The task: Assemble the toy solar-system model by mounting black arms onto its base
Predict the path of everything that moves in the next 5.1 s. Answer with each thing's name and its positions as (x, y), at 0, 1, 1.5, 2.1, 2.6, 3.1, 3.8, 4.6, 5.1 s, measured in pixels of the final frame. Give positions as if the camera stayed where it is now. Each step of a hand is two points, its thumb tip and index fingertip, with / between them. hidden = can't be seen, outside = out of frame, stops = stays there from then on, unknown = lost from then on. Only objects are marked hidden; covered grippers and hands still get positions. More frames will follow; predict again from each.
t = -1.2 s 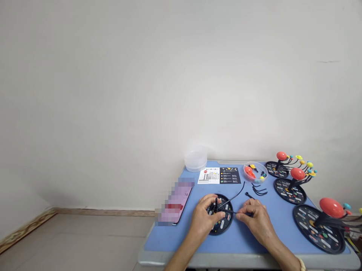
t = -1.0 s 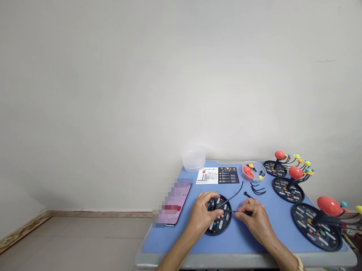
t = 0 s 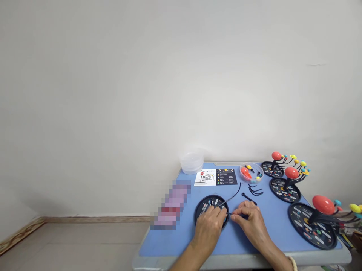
thin curved black rod: (233, 215) (231, 213) (236, 210) (234, 205) (235, 201) stops
straight black arm with ring end: (249, 199) (249, 199) (249, 199) (249, 199) (249, 199) (249, 199) (253, 205) stops
left hand: (223, 211)/(225, 213) (224, 211)/(227, 218) (223, 210)/(228, 208) (213, 212)/(216, 205) (212, 211)/(215, 209) (207, 211)/(209, 204) (253, 232)/(254, 212) (248, 228)/(251, 227) (244, 223)/(247, 221)
right hand: (232, 213)/(231, 218) (234, 214)/(231, 215) (240, 213)/(237, 212) (239, 204)/(236, 203) (258, 193)/(253, 191) (257, 195)/(253, 197) (261, 201)/(256, 205) (260, 197)/(257, 202) (265, 200)/(260, 204)

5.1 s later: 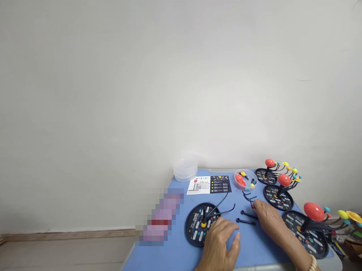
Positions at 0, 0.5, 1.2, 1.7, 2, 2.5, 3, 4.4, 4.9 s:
thin curved black rod: (252, 205) (242, 228) (245, 230) (249, 234) (252, 233) (251, 223) (258, 208) (254, 210) (254, 209)
straight black arm with ring end: (245, 221) (245, 221) (245, 221) (245, 221) (245, 221) (245, 221) (248, 222) (213, 205) (214, 206)
left hand: (238, 234)/(242, 232) (241, 223)/(243, 229) (238, 225)/(240, 230) (243, 232)/(245, 240) (246, 240)/(251, 244) (250, 234)/(255, 241) (238, 227)/(245, 225) (203, 208)/(209, 206) (205, 211)/(208, 208)
right hand: (260, 209)/(255, 213) (250, 231)/(244, 235) (252, 229)/(250, 220) (254, 227)/(254, 220) (255, 226)/(257, 224) (256, 239)/(247, 230) (259, 214)/(254, 211) (255, 215)/(252, 213) (255, 216)/(252, 214)

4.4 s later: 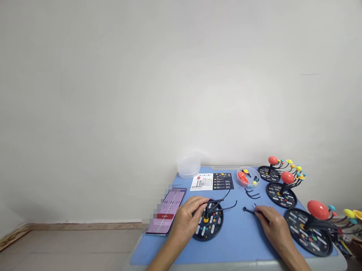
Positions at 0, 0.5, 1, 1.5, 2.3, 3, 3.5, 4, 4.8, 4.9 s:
thin curved black rod: (256, 206) (256, 206) (258, 205) (240, 217) (234, 218) (240, 231) (240, 230) (229, 211) (227, 218) (227, 218)
straight black arm with ring end: (214, 201) (215, 202) (214, 204) (215, 212) (214, 209) (215, 209) (215, 209) (218, 210) (217, 215) (217, 215)
left hand: (205, 203)/(211, 202) (206, 206)/(210, 203) (209, 207)/(208, 205) (211, 211)/(210, 210) (204, 214)/(205, 208) (230, 232)/(227, 245) (231, 226)/(230, 242) (217, 214)/(220, 211) (219, 216)/(223, 215) (220, 216)/(223, 215)
right hand: (257, 212)/(253, 210) (257, 212)/(254, 210) (260, 211)/(256, 208) (239, 217)/(239, 217) (231, 218)/(233, 220) (232, 233)/(232, 232) (245, 229)/(235, 232) (238, 210)/(233, 214) (235, 216)/(230, 222) (236, 217)/(231, 222)

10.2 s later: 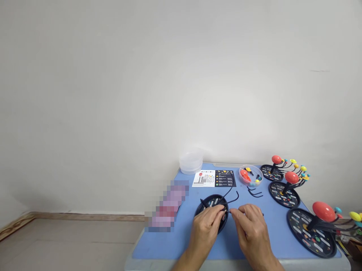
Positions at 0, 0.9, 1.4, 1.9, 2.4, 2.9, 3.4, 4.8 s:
thin curved black rod: (230, 212) (228, 211) (229, 216) (236, 216) (229, 215) (229, 217) (232, 217) (235, 216)
left hand: (221, 210)/(226, 209) (222, 212)/(227, 210) (222, 215)/(227, 221) (222, 213)/(226, 217) (222, 214)/(226, 219) (221, 215)/(226, 221) (223, 215)/(227, 221) (221, 213)/(226, 218)
right hand: (240, 215)/(229, 212) (237, 212)/(228, 216) (236, 216)/(229, 223) (245, 216)/(237, 211) (232, 215)/(230, 221) (237, 216)/(231, 226) (233, 217)/(230, 221) (234, 213)/(235, 220)

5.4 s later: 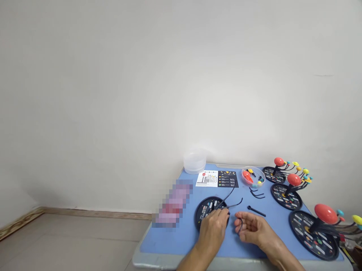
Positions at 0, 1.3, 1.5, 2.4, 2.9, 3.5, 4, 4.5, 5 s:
thin curved black rod: (241, 224) (234, 217) (233, 219) (235, 214) (234, 216) (236, 213) (236, 215) (235, 215) (238, 209)
left hand: (224, 212)/(229, 216) (225, 212)/(229, 216) (225, 212)/(229, 216) (225, 212)/(229, 215) (226, 213)/(230, 217) (224, 212)/(229, 215) (225, 212)/(229, 217) (226, 213)/(229, 222) (226, 212)/(229, 208)
right hand: (238, 238)/(235, 218) (232, 216)/(235, 218) (234, 220)/(232, 223) (236, 213)/(236, 219) (236, 214)/(235, 221) (234, 219)/(233, 213) (236, 214)/(234, 219) (237, 216)/(235, 221) (258, 212)/(255, 205)

